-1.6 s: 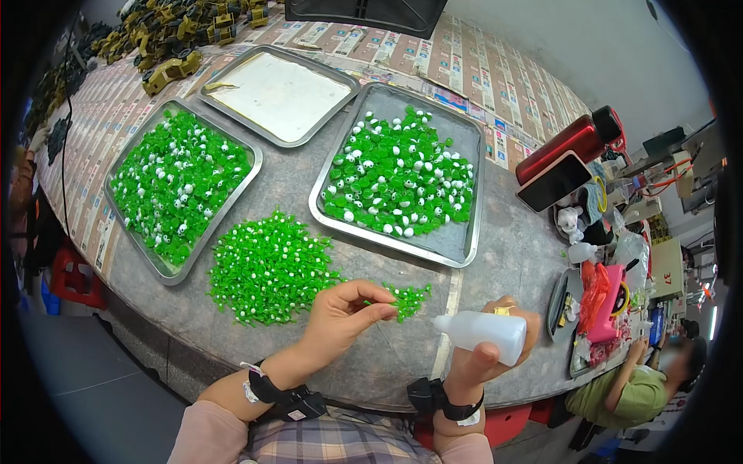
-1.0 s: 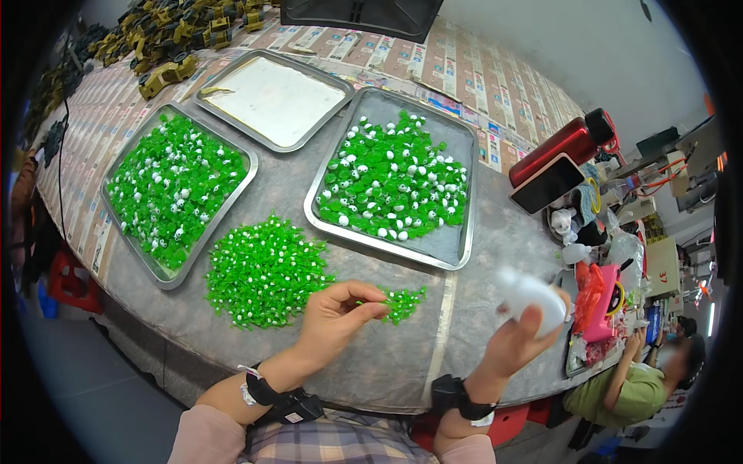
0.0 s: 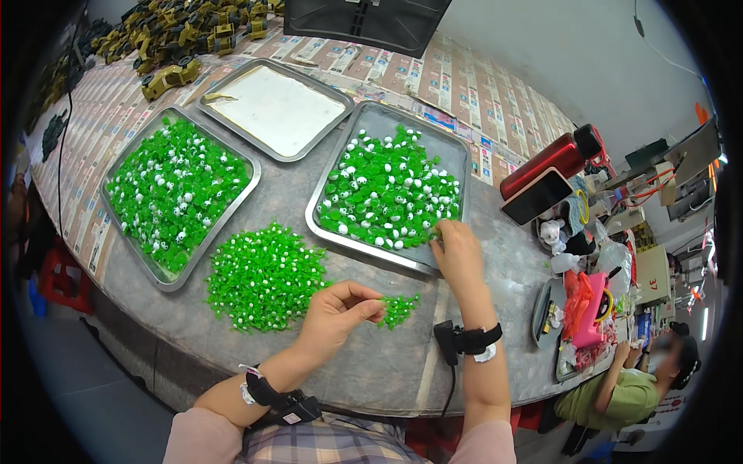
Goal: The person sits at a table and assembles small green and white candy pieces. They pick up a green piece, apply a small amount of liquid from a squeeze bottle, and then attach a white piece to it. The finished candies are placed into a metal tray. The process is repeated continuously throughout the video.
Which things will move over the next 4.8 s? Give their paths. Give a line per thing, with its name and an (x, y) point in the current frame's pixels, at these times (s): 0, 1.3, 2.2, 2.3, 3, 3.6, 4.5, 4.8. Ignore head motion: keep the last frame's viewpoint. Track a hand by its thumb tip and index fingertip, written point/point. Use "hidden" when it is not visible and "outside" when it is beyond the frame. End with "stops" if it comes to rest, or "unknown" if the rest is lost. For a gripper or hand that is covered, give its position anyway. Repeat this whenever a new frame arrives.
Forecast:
metal tray full of assembled green and white pieces: (178, 194) (178, 194) (178, 194) (178, 194) (178, 194) (161, 184) (139, 183) (140, 185)
white ball piece with green base: (437, 235) (401, 307) (398, 313) (397, 312) hidden hidden hidden hidden
left hand: (376, 304)/(377, 298) (376, 309)/(379, 303) (387, 321)/(385, 313) (387, 321)/(384, 312) (213, 224)/(203, 196) (208, 234)/(210, 223) (202, 194)/(204, 178) (199, 198)/(201, 178)
right hand: (440, 242)/(442, 232) (405, 315)/(412, 298) (401, 317)/(397, 303) (401, 316)/(397, 302) (416, 305)/(410, 289) stops

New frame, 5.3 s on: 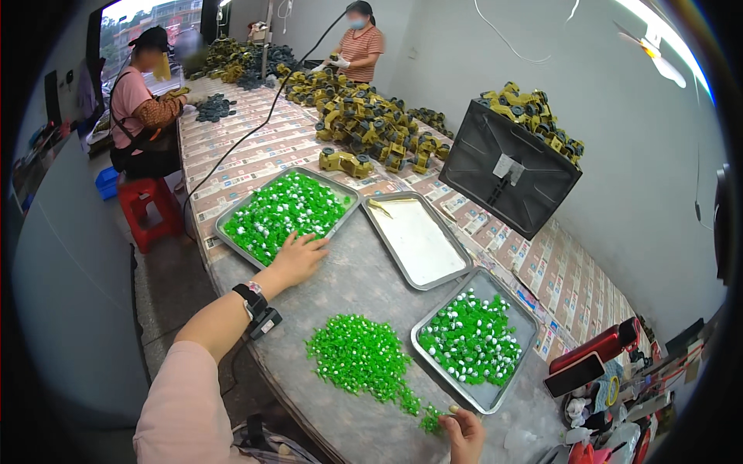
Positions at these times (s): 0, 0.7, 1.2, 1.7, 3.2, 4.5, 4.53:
metal tray full of assembled green and white pieces: (288, 218) (276, 202) stops
metal tray lined with white paper: (417, 239) (417, 239) (409, 243) (384, 253) (343, 268) (361, 283) (361, 283)
left hand: (313, 262)/(325, 251) (325, 233)/(334, 228) (390, 266)/(383, 256) (380, 290)/(373, 278) (378, 304)/(381, 289) (441, 406)/(449, 403) (440, 406)/(448, 405)

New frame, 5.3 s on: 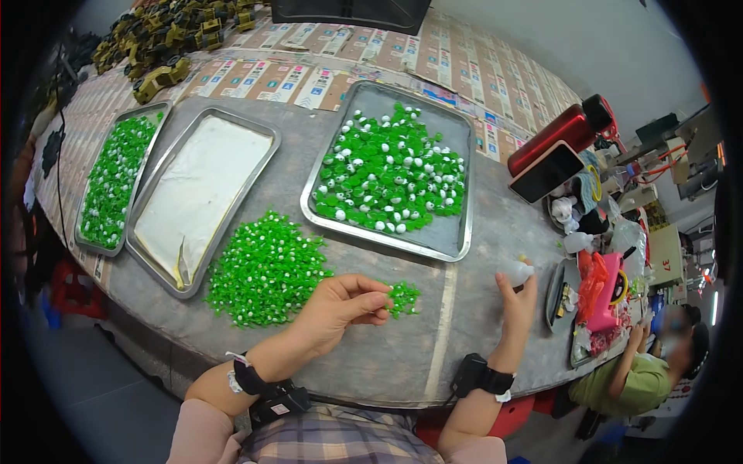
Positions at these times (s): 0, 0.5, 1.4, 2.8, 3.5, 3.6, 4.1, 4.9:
translucent squeeze bottle: (513, 273) (493, 295) (459, 313) (517, 253) (506, 266) stops
small green sprig piece: (390, 298) (385, 293) (386, 297) (378, 289) (378, 282) (375, 284) (383, 292) (383, 286)
white ball piece with green base: hidden hidden hidden hidden (429, 216) (437, 215) (392, 292) (397, 290)
left hand: (380, 295)/(386, 291) (376, 294)/(385, 288) (378, 296)/(383, 297) (369, 291)/(371, 284) (372, 285)/(377, 278) (371, 287)/(374, 279) (376, 293)/(381, 288) (372, 288)/(375, 284)
right hand: (508, 271)/(527, 257) (492, 318)/(509, 283) (449, 333)/(478, 298) (514, 262)/(525, 248) (433, 223)/(434, 208) (437, 227)/(440, 211) (397, 295)/(396, 280) (404, 297)/(408, 281)

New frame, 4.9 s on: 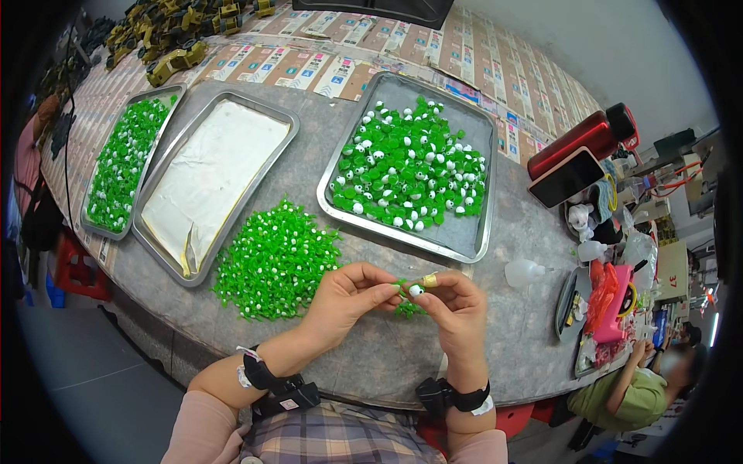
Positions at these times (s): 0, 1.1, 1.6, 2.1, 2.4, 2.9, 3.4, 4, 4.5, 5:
translucent squeeze bottle: (522, 273) (522, 273) (522, 273) (522, 273) (522, 273) (522, 273) (523, 270) (498, 312) (477, 319) (483, 314)
small green sprig piece: (401, 285) (209, 174) (178, 156) stops
white ball piece with green base: (416, 290) (206, 168) (177, 153) stops
small green sprig piece: hidden hidden hidden hidden (434, 290) (412, 327) (403, 297) stops
left hand: (389, 286)/(392, 282) (209, 181)/(219, 173) (391, 291)/(403, 286) (392, 290)/(402, 286) (395, 293)/(404, 289) (404, 331)/(419, 312) (393, 295)/(395, 292) (388, 291)/(397, 287) (390, 293)/(395, 292) (391, 292)/(393, 294)
right hand: (421, 297)/(426, 281) (447, 298)/(451, 286) (443, 297)/(449, 289) (450, 301)/(453, 288) (440, 298)/(444, 286) (419, 319)/(412, 316) (512, 275)/(531, 259) (488, 335)/(517, 293) (450, 338)/(494, 303) (466, 331)/(501, 302)

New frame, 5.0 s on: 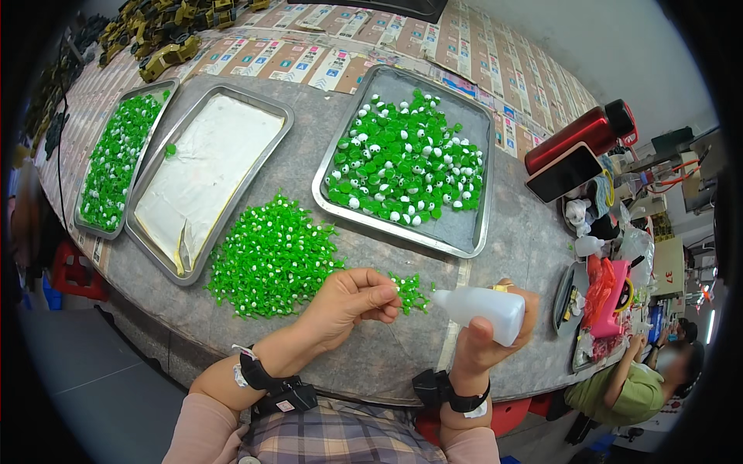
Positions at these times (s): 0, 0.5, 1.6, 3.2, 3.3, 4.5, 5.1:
translucent squeeze bottle: (484, 311) (482, 316) (525, 264) (525, 264) (525, 264) (525, 264) (538, 265)
small green sprig piece: (398, 289) (397, 291) (392, 281) (400, 299) (400, 298) (161, 170) (161, 170)
white ball piece with green base: hidden hidden (441, 211) (409, 298) (409, 296) (162, 168) (162, 168)
small green sprig piece: hidden hidden hidden hidden hidden (407, 300) (397, 288)
left hand: (389, 288)/(391, 291) (389, 294)/(393, 285) (383, 282)/(387, 275) (391, 302)/(389, 297) (391, 300)/(388, 296) (396, 293)/(409, 295) (388, 286)/(394, 282)
right hand: (467, 328)/(502, 298) (471, 334)/(499, 299) (443, 217)/(447, 205) (414, 298)/(407, 284) (414, 296)/(407, 282) (421, 306)/(427, 296) (525, 272)/(537, 251)

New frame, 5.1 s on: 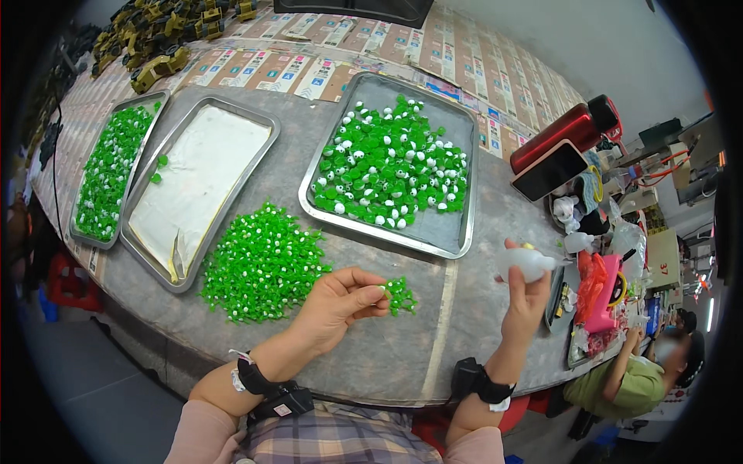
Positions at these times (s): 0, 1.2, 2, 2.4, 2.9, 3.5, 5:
translucent squeeze bottle: (526, 263) (466, 316) (468, 316) (531, 265) (508, 262) stops
white ball piece with green base: hidden hidden hidden hidden hidden (447, 217) (399, 294)
right hand: (512, 270)/(524, 249) (429, 329)/(483, 296) (440, 329)/(483, 296) (523, 272)/(541, 259) (530, 245)/(548, 235) (443, 222)/(448, 210) (406, 301)/(410, 284)

